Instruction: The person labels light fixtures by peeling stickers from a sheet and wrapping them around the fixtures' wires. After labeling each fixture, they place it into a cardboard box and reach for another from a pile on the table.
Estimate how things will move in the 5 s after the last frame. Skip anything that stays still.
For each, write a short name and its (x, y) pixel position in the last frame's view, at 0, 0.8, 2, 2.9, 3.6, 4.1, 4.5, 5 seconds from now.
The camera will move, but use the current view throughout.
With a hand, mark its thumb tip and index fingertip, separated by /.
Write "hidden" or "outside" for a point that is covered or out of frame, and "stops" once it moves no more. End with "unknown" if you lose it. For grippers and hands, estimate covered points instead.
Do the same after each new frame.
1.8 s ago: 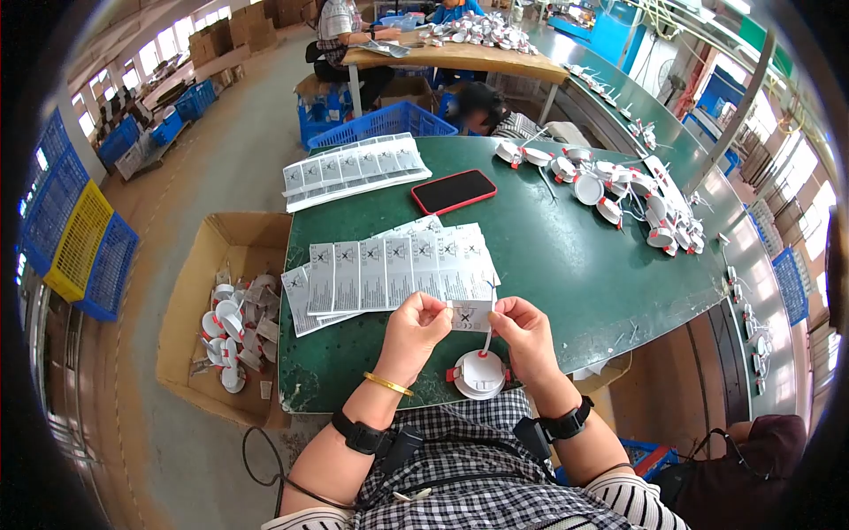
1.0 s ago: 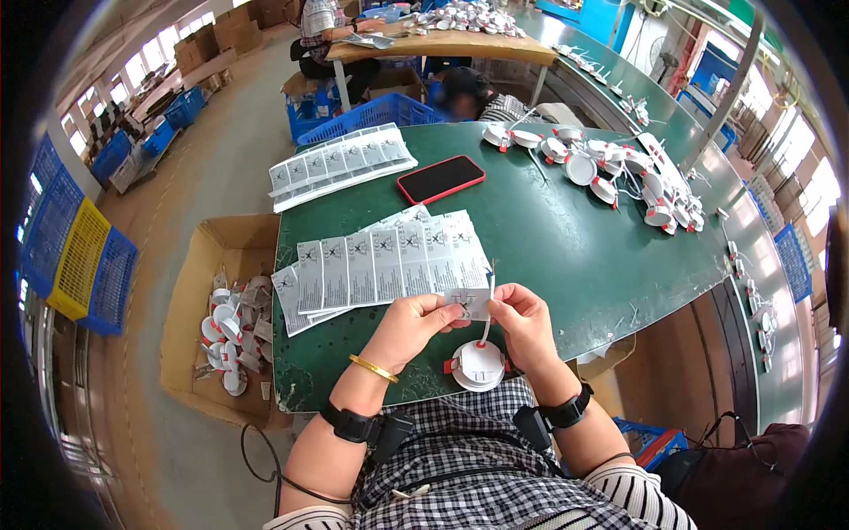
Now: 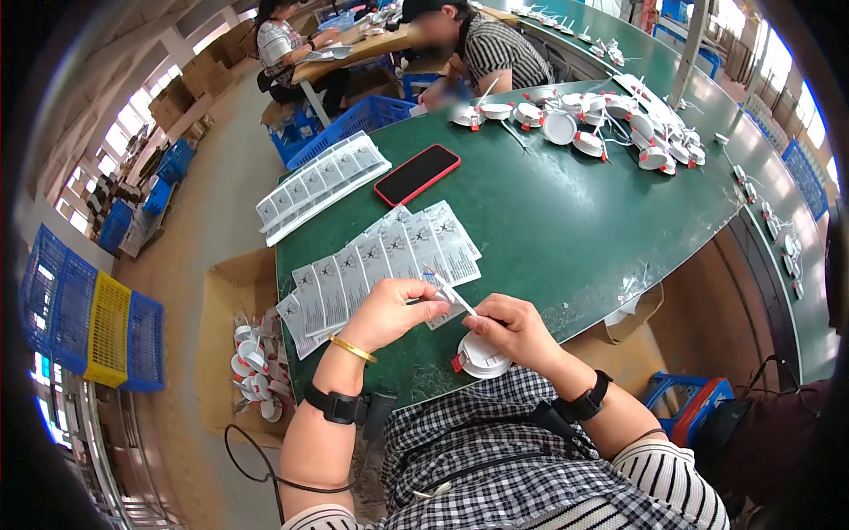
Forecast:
white round light fixture with red clips: (483, 355) (487, 359) (486, 356) (497, 367) (512, 357) (514, 280) (511, 283) (441, 358)
silver printed label sticker: (444, 309) (444, 308) (444, 322) (467, 309) (497, 301) (481, 352) (480, 355) (384, 346)
left hand: (444, 310)/(443, 304) (454, 318)/(458, 313) (453, 304)/(454, 303) (453, 308)/(457, 311) (450, 317)/(458, 317) (463, 341)/(461, 342) (478, 350)/(477, 345) (386, 350)/(374, 342)
right hand: (471, 327)/(474, 322) (469, 334)/(474, 330) (464, 315)/(473, 308) (484, 301)/(484, 304) (518, 294)/(516, 301) (507, 356)/(500, 347) (505, 359)/(500, 348) (530, 270)/(526, 251)

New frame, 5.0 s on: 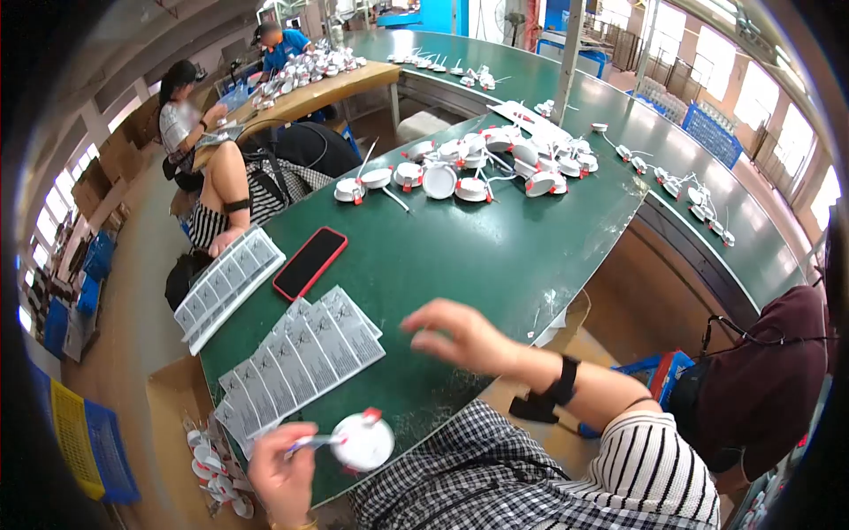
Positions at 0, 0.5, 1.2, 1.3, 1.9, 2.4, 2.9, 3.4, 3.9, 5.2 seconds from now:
white round light fixture with red clips: (362, 441) (204, 474) hidden hidden hidden hidden hidden hidden hidden hidden
white round light fixture with red clips: (471, 189) (470, 189) (389, 417) (375, 432) (373, 432) stops
silver printed label sticker: (353, 326) (353, 326) (353, 326) (353, 326) (353, 326) (353, 326) (353, 326) (353, 326) (355, 330) (327, 363)
left hand: (307, 447)/(295, 442) (181, 474)/(177, 475) (374, 459)/(356, 441) (392, 459)/(370, 437) (376, 454)/(364, 434) (375, 450)/(364, 428) (318, 400)/(313, 394) (335, 316)/(328, 306) (336, 311)/(331, 308) (314, 394)/(306, 391)
right hand: (422, 344)/(414, 326) (471, 181)/(474, 168) (391, 400)/(389, 390) (369, 419)/(367, 402) (349, 412)/(351, 404) (345, 396)/(344, 386) (357, 310)/(352, 304) (353, 299)/(346, 293) (352, 296)/(347, 294) (339, 298)/(336, 295)

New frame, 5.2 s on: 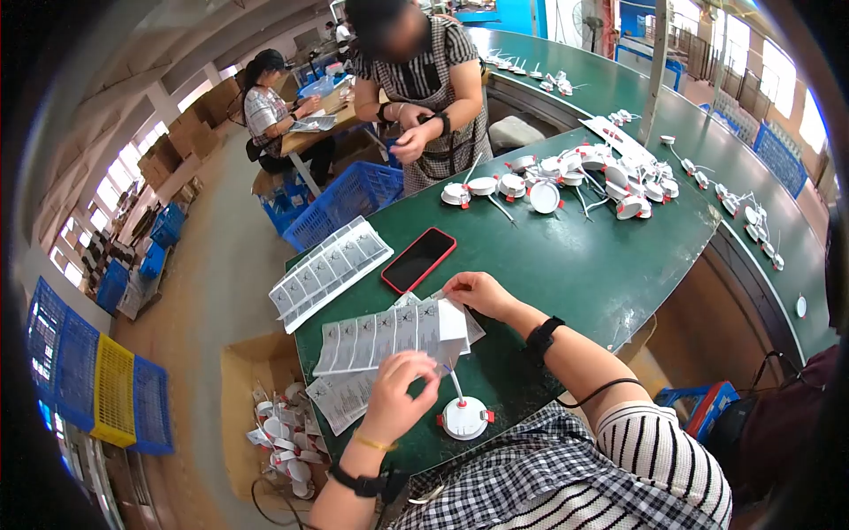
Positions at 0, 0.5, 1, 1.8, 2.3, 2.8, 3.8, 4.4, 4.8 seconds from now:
white round light fixture with red clips: (464, 417) (464, 417) (464, 417) (464, 417) (480, 415) (480, 424) stops
silver printed label sticker: (447, 355) (436, 402) (454, 392) (451, 390) (452, 382) stops
left hand: (432, 381)/(427, 378) (377, 418)/(374, 407) (401, 406)/(402, 397) (437, 416)/(433, 404) (435, 387)/(434, 384) (441, 383)/(442, 383) stops
right hand: (450, 296)/(446, 293) (468, 309)/(454, 304) (496, 366)/(472, 367) (483, 382)/(473, 372) (465, 396)/(464, 391) (467, 402)/(468, 399) stops

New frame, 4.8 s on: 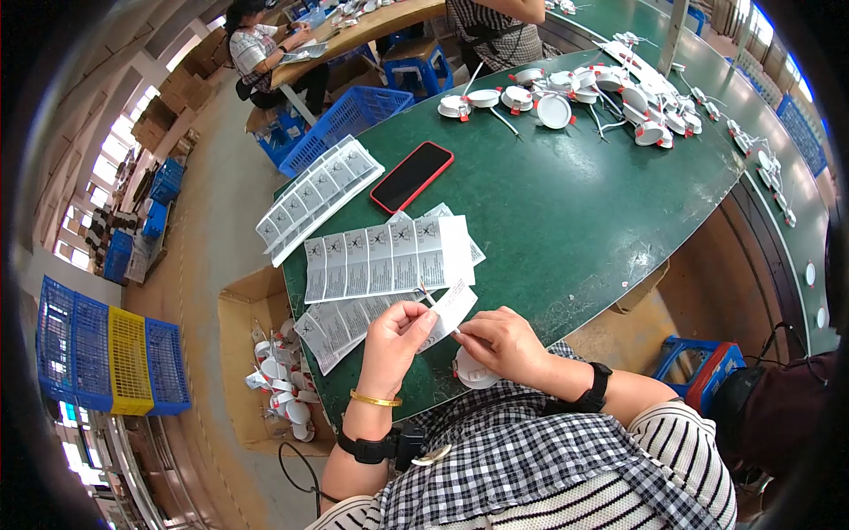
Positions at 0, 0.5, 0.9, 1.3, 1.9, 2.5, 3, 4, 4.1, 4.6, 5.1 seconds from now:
white round light fixture with red clips: (477, 366) (478, 366) (479, 364) (480, 356) (470, 357) (457, 359) (454, 360) (465, 351) stops

